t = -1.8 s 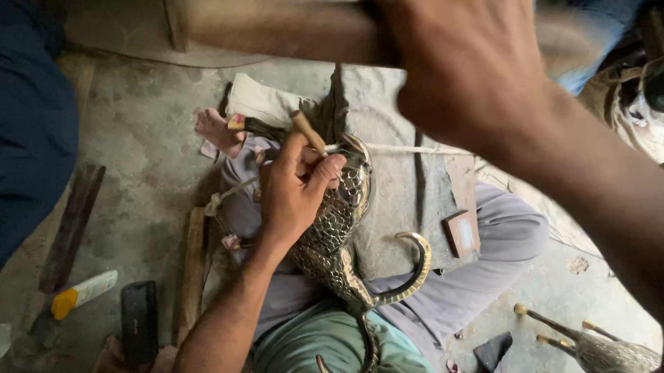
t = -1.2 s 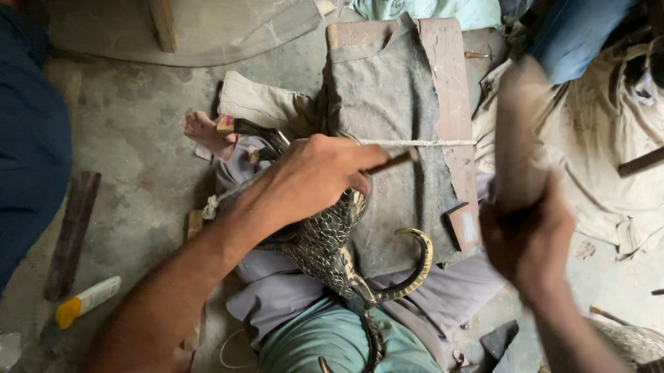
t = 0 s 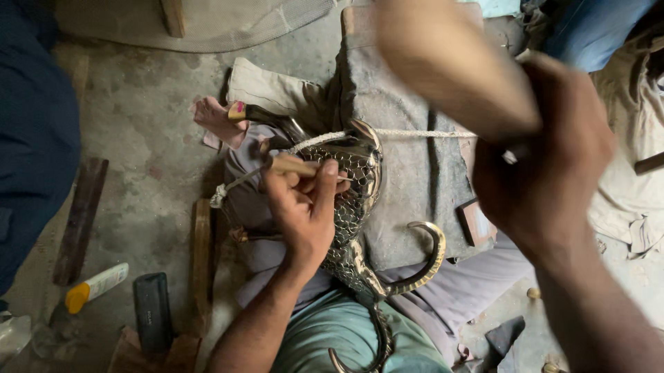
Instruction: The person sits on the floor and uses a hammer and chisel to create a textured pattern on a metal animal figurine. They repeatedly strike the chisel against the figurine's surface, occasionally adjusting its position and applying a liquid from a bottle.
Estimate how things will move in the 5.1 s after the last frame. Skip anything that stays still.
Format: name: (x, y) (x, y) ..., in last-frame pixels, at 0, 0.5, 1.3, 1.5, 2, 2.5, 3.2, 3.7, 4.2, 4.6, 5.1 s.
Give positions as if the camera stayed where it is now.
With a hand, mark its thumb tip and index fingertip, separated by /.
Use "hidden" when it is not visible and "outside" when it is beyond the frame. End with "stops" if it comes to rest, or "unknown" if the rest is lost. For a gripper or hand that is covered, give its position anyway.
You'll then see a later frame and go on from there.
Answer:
wooden mallet stick: (488, 88) (306, 144) (518, 100) (538, 154) (597, 234) (567, 272) (614, 294) (492, 20) (355, 96) (360, 120) (322, 114)
small wooden-handled chisel: (303, 169) (308, 178) (369, 138) (393, 155) (369, 158) (284, 143) (319, 134) (332, 128) (318, 159) (319, 179) (321, 177)
left hand: (331, 165)/(307, 162) (328, 172)/(303, 164) (376, 164)/(370, 134) (387, 173)/(396, 148) (360, 179)/(376, 158) (311, 154)/(295, 143) (344, 151)/(329, 142) (354, 146)/(339, 134) (342, 161)/(330, 163) (341, 170)/(327, 172) (349, 172)/(333, 178)
right hand: (505, 121)/(514, 87) (325, 106)/(335, 76) (536, 126)/(522, 105) (522, 189)/(527, 156) (547, 261)/(598, 243) (534, 287)/(592, 273) (580, 281)/(609, 265) (523, 87)/(506, 55) (423, 58)/(393, 42) (437, 103)/(382, 48) (433, 101)/(396, 61)

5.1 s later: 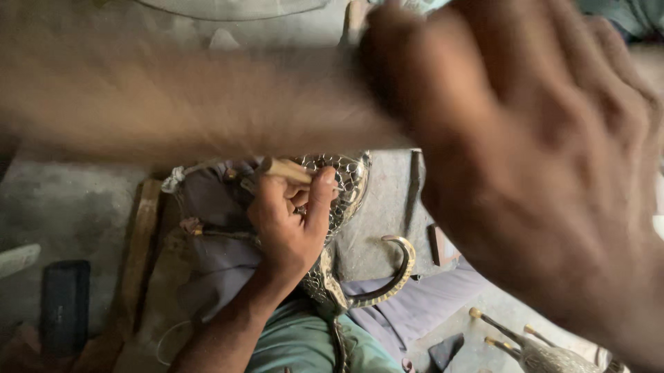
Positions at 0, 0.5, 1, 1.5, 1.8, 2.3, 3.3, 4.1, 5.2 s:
wooden mallet stick: (322, 102) (455, 74) (492, 188) (462, 255) (518, 264) (460, 189) (416, 113) (461, 197) (453, 235)
small wooden-handled chisel: (297, 174) (332, 139) (379, 170) (377, 176) (384, 189) (369, 158) (292, 164) (366, 164) (387, 181)
left hand: (329, 174)/(309, 177) (351, 163)/(334, 153) (365, 183)/(377, 164) (372, 199)/(387, 162) (356, 190)/(397, 179) (357, 172)/(368, 153) (316, 174)/(300, 166) (361, 184)/(365, 158) (362, 179)/(387, 168)
right hand: (444, 110)/(417, 59) (493, 89)/(473, 45) (506, 205)/(516, 167) (446, 278)/(473, 254) (463, 269)/(507, 250) (472, 212)/(491, 182) (466, 90)/(474, 64) (485, 221)/(491, 191) (451, 258)/(480, 237)

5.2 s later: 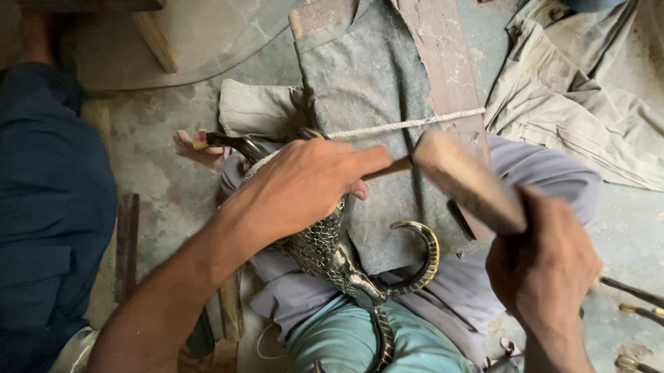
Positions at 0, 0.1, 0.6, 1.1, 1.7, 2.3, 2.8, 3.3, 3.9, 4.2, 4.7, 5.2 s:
wooden mallet stick: (493, 202) (531, 182) (449, 106) (456, 119) (386, 136) (463, 115) (520, 150) (520, 203) (518, 153) (481, 143) (422, 154) (420, 153)
small wooden-handled chisel: (384, 170) (376, 162) (339, 150) (304, 180) (318, 168) (334, 156) (373, 153) (359, 131) (373, 139) (347, 144) hidden hidden
left hand: (358, 175)/(379, 157) (355, 174)/(375, 151) (353, 168)/(333, 143) (329, 179)/(313, 181) (329, 183)/(315, 174) (349, 169)/(334, 147) (370, 176)/(366, 150) (367, 162)/(355, 129) (365, 162)/(365, 138) (355, 164)/(339, 140) (325, 178)/(315, 173) (334, 185)/(315, 180)
right hand: (499, 228)/(525, 197) (493, 212)/(519, 177) (506, 115)/(490, 77) (515, 127)/(497, 67) (445, 109)/(414, 76) (518, 131)/(496, 84) (497, 199)/(513, 160) (496, 239)/(522, 203) (492, 196)/(510, 155) (509, 151)/(513, 120) (486, 135)/(461, 94) (483, 125)/(456, 92)

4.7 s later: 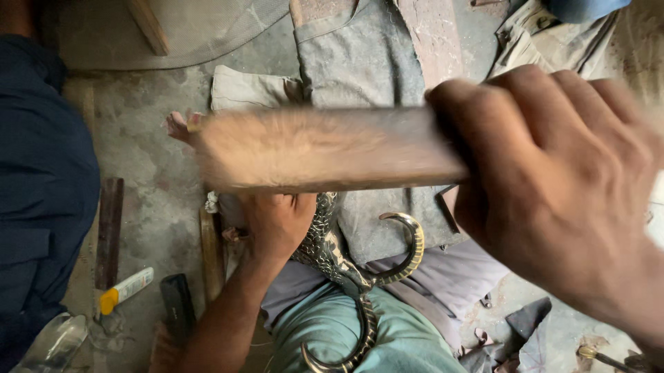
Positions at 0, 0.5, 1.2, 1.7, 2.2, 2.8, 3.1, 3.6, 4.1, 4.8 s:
wooden mallet stick: (415, 147) (413, 146) (505, 93) (473, 159) (514, 146) (479, 86) (473, 39) (407, 58) (418, 97) (440, 77)
small wooden-handled chisel: hidden hidden (348, 125) (376, 137) (359, 105) (352, 102) (328, 105) (305, 119) (300, 148) (287, 133)
left hand: (318, 169)/(308, 163) (326, 176)/(308, 170) (355, 148)/(338, 128) (368, 152)/(365, 137) (359, 136)/(351, 108) (355, 133)/(340, 113) (342, 130)/(322, 113) (329, 138)/(309, 128) (322, 151)/(307, 150) (312, 134)/(294, 140)
right hand: (476, 131)/(455, 90) (473, 122)/(451, 89) (500, 133)/(497, 93) (490, 183)/(492, 146) (507, 181)/(523, 134) (499, 129)/(488, 84) (493, 89)/(492, 43) (493, 68)/(456, 31) (496, 90)/(460, 65) (530, 101)/(500, 38)

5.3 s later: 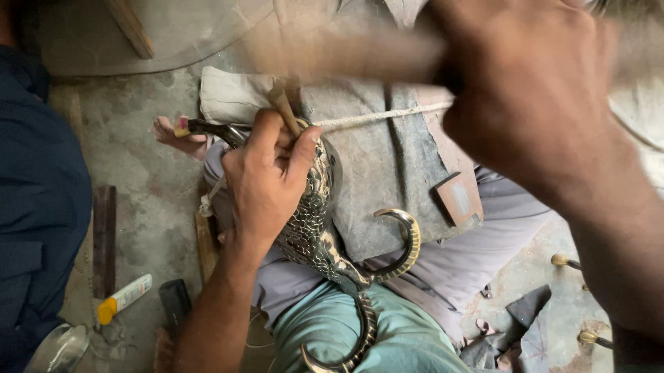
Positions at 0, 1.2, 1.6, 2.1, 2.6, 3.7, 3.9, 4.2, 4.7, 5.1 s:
wooden mallet stick: (415, 57) (508, 217) (511, 228) (503, 217) stops
small wooden-handled chisel: (289, 116) (266, 213) (179, 262) (380, 310) (475, 250) (468, 278) (468, 280) (468, 274) (468, 248) (469, 248)
left hand: (314, 130)/(297, 133) (291, 219)/(279, 204) (201, 262)/(197, 263) (337, 310)/(343, 295) (435, 235)/(437, 188) (450, 263)/(441, 204) (450, 264)/(442, 206) (450, 259)/(433, 209) (446, 248)/(436, 199) (451, 244)/(439, 194)
right hand: (480, 65)/(449, 33) (478, 233)/(510, 219) (525, 232)/(557, 208) (420, 311)/(419, 275) (477, 265)/(481, 243) (472, 304)/(473, 274) (472, 305)/(472, 275) (476, 298)/(474, 271) (476, 261)/(473, 244) (480, 260)/(475, 242)

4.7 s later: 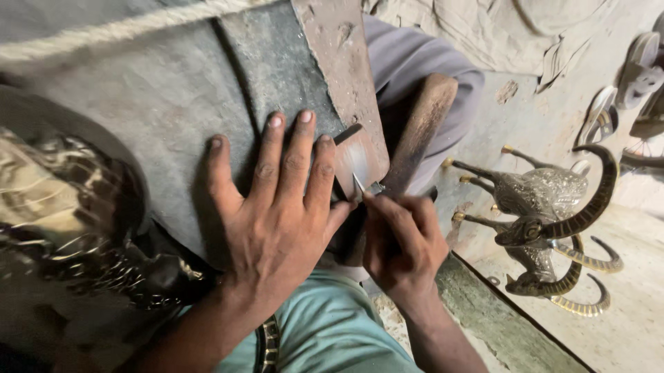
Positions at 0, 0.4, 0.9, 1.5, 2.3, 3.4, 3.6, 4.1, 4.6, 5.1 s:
small wooden-handled chisel: (368, 197) (370, 197) (373, 199) (364, 176) (366, 170) (374, 193) (365, 165) (387, 205) (387, 206) (377, 192)
left hand: (344, 201)/(323, 145) (349, 196)/(327, 138) (353, 194)/(330, 135) (347, 176)/(332, 132) (350, 178)/(333, 132) (356, 185)/(335, 132) (355, 181)/(334, 129) (364, 197)/(336, 135) (369, 195)/(337, 135) (357, 184)/(336, 135)
right hand: (378, 209)/(374, 195) (382, 208)/(376, 193) (383, 204)/(376, 191) (377, 196)/(371, 184) (382, 193)/(376, 180) (383, 196)/(377, 185) (385, 182)/(379, 168) (399, 223)/(396, 196) (395, 223)/(392, 201) (385, 195)/(382, 184)

